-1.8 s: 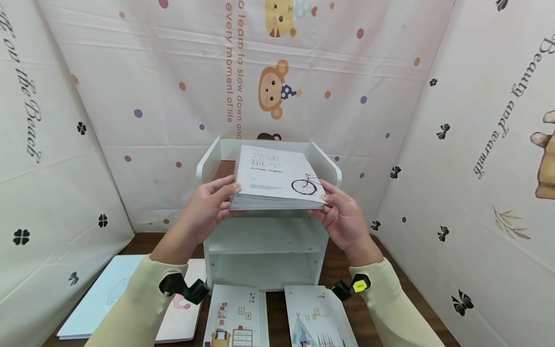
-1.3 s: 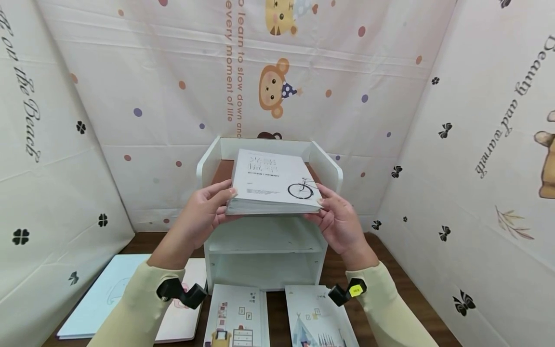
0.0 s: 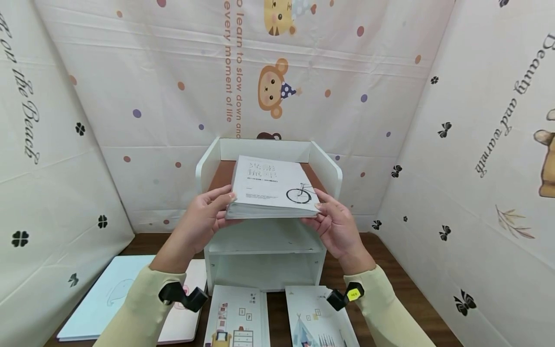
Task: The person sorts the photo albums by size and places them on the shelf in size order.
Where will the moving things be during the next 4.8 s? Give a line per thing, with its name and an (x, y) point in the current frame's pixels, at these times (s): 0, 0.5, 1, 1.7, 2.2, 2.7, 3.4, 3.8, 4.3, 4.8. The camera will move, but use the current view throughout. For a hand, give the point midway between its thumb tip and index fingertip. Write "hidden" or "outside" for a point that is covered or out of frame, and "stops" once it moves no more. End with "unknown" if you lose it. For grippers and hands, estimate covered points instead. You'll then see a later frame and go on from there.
right hand: (317, 196) (317, 196) (317, 197) (319, 200) (320, 199) (312, 206) (302, 206) stops

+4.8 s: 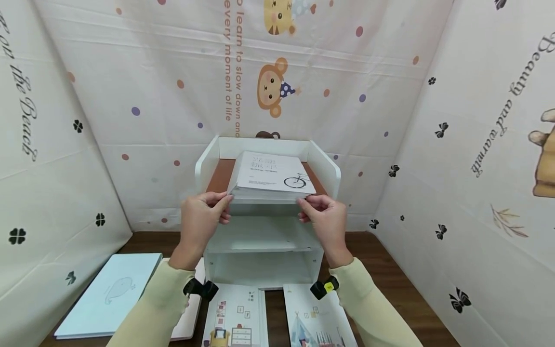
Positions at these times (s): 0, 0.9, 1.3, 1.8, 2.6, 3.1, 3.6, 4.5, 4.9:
left hand: (233, 197) (223, 205) (220, 225) (214, 250) (206, 277) (194, 291) (181, 306) (155, 319) (148, 314)
right hand: (303, 202) (304, 207) (291, 222) (276, 242) (261, 271) (250, 288) (239, 302) (217, 313) (211, 311)

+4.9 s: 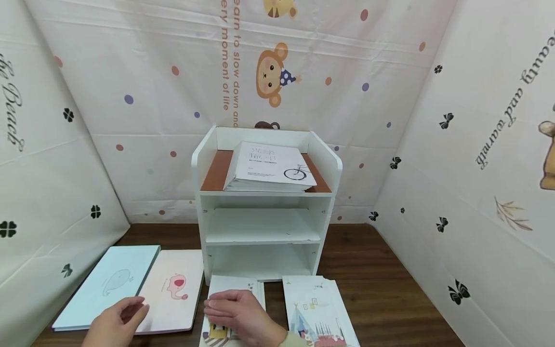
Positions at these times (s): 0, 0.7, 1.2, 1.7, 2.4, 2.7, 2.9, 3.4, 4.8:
left hand: (146, 308) (136, 310) (137, 313) (137, 315) (136, 313) (136, 314) (137, 312) (134, 306) (131, 305)
right hand: (210, 305) (200, 296) (184, 300) (182, 305) (178, 303) stops

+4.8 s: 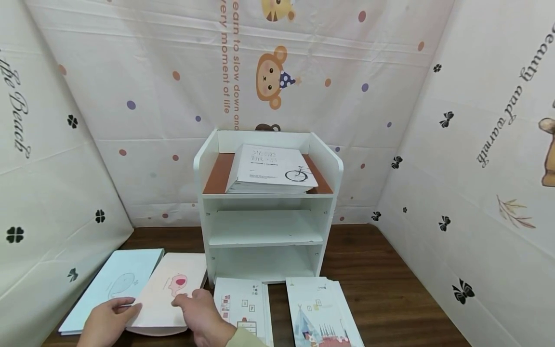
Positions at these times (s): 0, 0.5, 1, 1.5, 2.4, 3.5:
left hand: (135, 309) (136, 305) (136, 299) (138, 296) (140, 298) (130, 306)

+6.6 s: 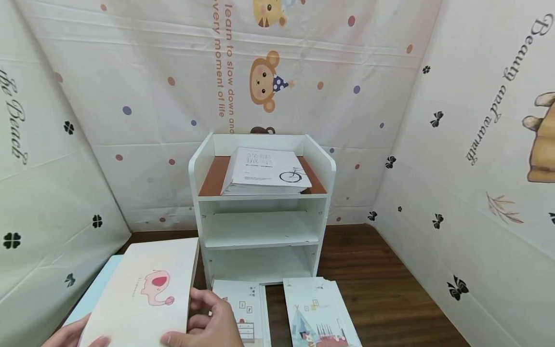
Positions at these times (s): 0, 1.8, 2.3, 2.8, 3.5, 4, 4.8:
pink elephant-cover albums: (146, 293) (151, 294) (158, 289) (163, 289) (170, 287) (177, 286) (190, 285)
right hand: (173, 315) (176, 319) (184, 315) (189, 315) (197, 312) (205, 308) (221, 305)

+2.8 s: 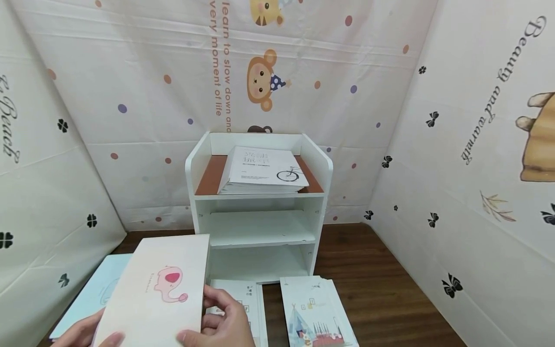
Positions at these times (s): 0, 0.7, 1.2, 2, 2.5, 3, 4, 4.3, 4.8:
pink elephant-cover albums: (160, 288) (166, 287) (173, 286) (187, 285) (197, 284) (207, 282) (222, 280) (225, 279) (230, 276)
left hand: (110, 324) (121, 321) (131, 320) (147, 315) (156, 312) (167, 312) (187, 311) (191, 310) (197, 306)
right hand: (186, 314) (194, 312) (202, 308) (218, 304) (229, 303) (238, 301) (253, 301) (257, 300) (261, 299)

